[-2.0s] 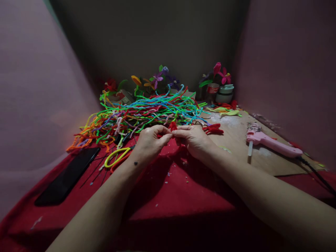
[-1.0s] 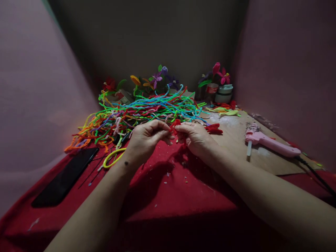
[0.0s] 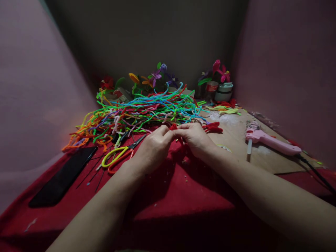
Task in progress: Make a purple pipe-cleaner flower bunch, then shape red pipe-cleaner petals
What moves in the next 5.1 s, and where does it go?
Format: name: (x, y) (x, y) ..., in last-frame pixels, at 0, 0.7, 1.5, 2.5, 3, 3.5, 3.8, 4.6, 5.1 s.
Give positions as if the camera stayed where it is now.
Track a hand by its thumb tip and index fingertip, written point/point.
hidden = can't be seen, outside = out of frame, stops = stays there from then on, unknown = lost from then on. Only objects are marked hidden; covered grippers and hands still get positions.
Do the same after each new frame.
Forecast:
red pipe-cleaner petal: (173, 128) (172, 128) (169, 128) (174, 128) (174, 128) (174, 127) (166, 121) (170, 123) (171, 123)
left hand: (171, 139)/(176, 138) (169, 133)/(164, 132) (176, 137)/(171, 134) (176, 143)/(178, 128) (174, 145)/(172, 144) (174, 135)/(172, 140) (165, 126)/(164, 130) (172, 132)/(170, 134) (173, 132)/(174, 130)
right hand: (172, 135)/(175, 137) (170, 131)/(175, 135) (169, 134)/(172, 137) (173, 124)/(179, 130) (173, 125)/(178, 129) (173, 126)/(178, 131) (172, 133)/(172, 130) (173, 123)/(177, 127) (170, 130)/(173, 132)

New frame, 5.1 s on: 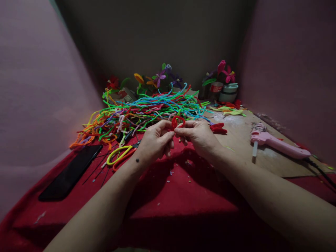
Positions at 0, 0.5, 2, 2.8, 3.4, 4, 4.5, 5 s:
red pipe-cleaner petal: (176, 122) (176, 123) (176, 129) (174, 125) (177, 124) (180, 126) stops
left hand: (178, 132)/(178, 130) (179, 132)/(179, 129) (177, 136)/(175, 141) (174, 133)/(169, 128) (170, 128)/(166, 131) (178, 138)/(175, 141) (179, 138)/(178, 134) (176, 140)/(179, 141)
right hand: (175, 130)/(178, 132) (172, 128)/(178, 138) (176, 124)/(182, 132) (172, 129)/(171, 133) (175, 127)/(175, 130) (178, 126)/(180, 127) (180, 124)/(182, 127) (179, 126)/(184, 129)

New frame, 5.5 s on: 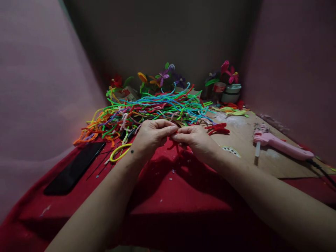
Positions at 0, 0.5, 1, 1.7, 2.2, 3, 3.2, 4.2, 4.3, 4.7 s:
red pipe-cleaner petal: (175, 133) (174, 131) (174, 127) (176, 132) (174, 133) (175, 134) (173, 131) (183, 118) (184, 117) (183, 120)
left hand: (178, 128)/(177, 131) (175, 124)/(173, 130) (179, 127)/(175, 134) (179, 127)/(173, 135) (177, 127)/(175, 132) (178, 129)/(174, 134) (177, 130)/(173, 136) (168, 119)/(167, 127) (168, 119)/(168, 124) (187, 138)/(181, 143)
right hand: (172, 138)/(177, 143) (172, 136)/(178, 144) (177, 134)/(180, 144) (178, 136)/(178, 145) (172, 140)/(175, 147) (171, 140)/(174, 149) (171, 140)/(174, 148) (179, 121)/(182, 126) (179, 117)/(181, 120) (178, 123)/(183, 129)

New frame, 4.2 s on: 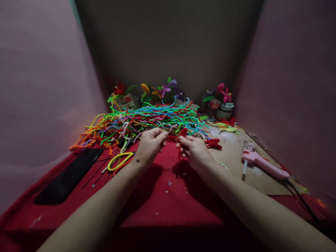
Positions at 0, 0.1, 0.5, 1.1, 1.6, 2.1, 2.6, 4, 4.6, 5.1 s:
red pipe-cleaner petal: (182, 135) (183, 134) (182, 137) (175, 142) (175, 147) (174, 148) (175, 149) (177, 145) (178, 141) (179, 143)
left hand: (168, 135)/(167, 142) (169, 135)/(168, 139) (185, 154)/(178, 158) (173, 143)/(173, 142) (172, 147)/(172, 150) (175, 148)/(175, 147) (175, 144)/(176, 148) (172, 148)/(171, 153) (178, 148)/(176, 146) (174, 148)/(176, 147)
right hand: (178, 137)/(181, 142) (179, 133)/(180, 136) (177, 138)/(181, 144) (173, 147)/(178, 153) (172, 154)/(177, 156) (170, 155)/(176, 159) (171, 155)/(176, 158) (174, 148)/(180, 151) (176, 145)/(177, 146) (176, 146)/(177, 149)

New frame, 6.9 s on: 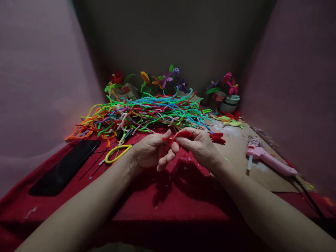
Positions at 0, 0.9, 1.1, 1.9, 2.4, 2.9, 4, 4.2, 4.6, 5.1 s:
red pipe-cleaner petal: (177, 136) (180, 126) (196, 105) (210, 137) stops
long red pipe cleaner: hidden hidden hidden hidden hidden hidden (173, 67) (183, 46) (214, 115) (216, 130)
left hand: (174, 132)/(177, 152) (177, 128)/(173, 130) (195, 113)/(189, 118) (204, 135)/(198, 141) (180, 112)/(179, 115) (177, 105)/(176, 104) (161, 62)/(161, 63) (164, 50)/(164, 53) (202, 113)/(198, 117) (203, 129)/(198, 132)
right hand: (178, 139)/(176, 140) (185, 128)/(183, 129) (170, 142)/(172, 149) (159, 170)/(162, 173) (156, 173)/(165, 179) (154, 173)/(163, 178) (156, 168)/(163, 173) (156, 167)/(162, 173) (158, 166)/(161, 170) (159, 164)/(161, 169)

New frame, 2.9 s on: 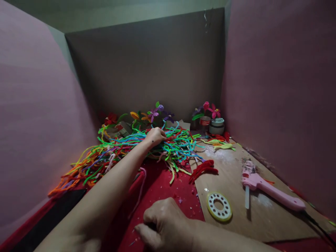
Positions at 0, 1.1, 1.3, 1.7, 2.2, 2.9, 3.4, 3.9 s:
long red pipe cleaner: hidden (155, 107) (158, 93) (198, 146) (205, 161) (176, 159) (167, 163) (164, 169)
left hand: (165, 137)/(165, 136) (143, 106)/(145, 106) (142, 99)/(144, 101) (185, 147)/(182, 150) (191, 161)/(187, 165) (162, 172)/(158, 177) (152, 172)/(152, 177) (163, 176)/(167, 181)
right hand: (138, 231)/(150, 236) (141, 222)/(150, 229) (141, 222)/(149, 228) (141, 221)/(147, 225) (142, 218)/(147, 223) (189, 141)/(181, 151) (190, 139)/(185, 155) (167, 164)/(165, 167)

